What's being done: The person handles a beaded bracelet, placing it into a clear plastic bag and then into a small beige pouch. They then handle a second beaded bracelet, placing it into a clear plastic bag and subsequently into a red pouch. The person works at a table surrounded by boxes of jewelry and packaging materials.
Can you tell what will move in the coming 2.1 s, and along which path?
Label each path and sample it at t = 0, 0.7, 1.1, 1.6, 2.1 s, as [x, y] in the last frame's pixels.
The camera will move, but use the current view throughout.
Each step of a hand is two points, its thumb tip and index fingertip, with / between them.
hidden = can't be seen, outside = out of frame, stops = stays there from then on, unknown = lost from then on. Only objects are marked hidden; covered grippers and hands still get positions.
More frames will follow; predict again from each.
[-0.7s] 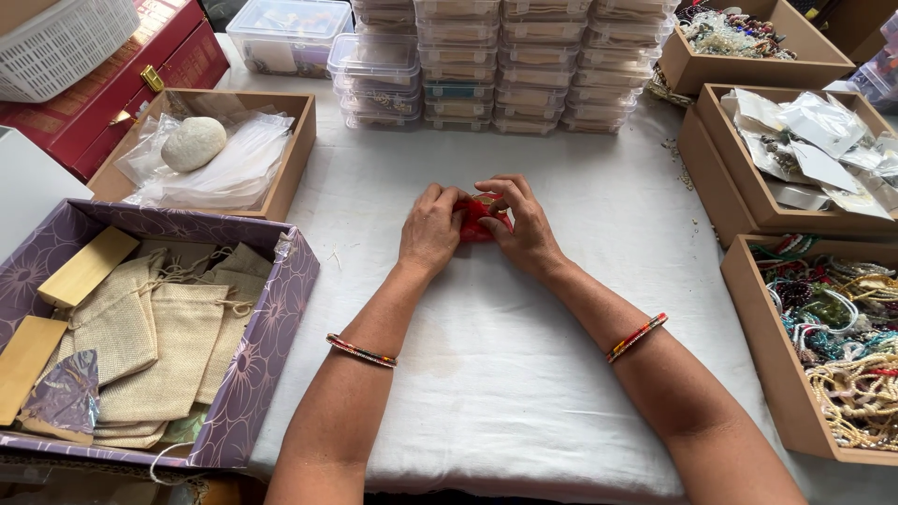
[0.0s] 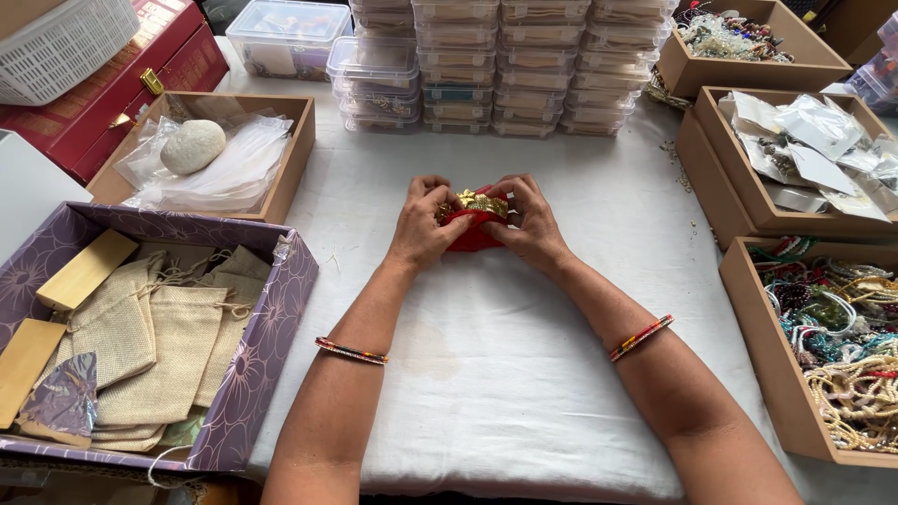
left hand: [467, 219]/[459, 207] [467, 215]/[464, 211] [465, 211]/[466, 207] [475, 224]/[463, 202] [465, 211]/[449, 186]
right hand: [484, 226]/[488, 194] [480, 224]/[477, 217] [483, 212]/[488, 200] [485, 219]/[496, 185] [480, 221]/[489, 190]

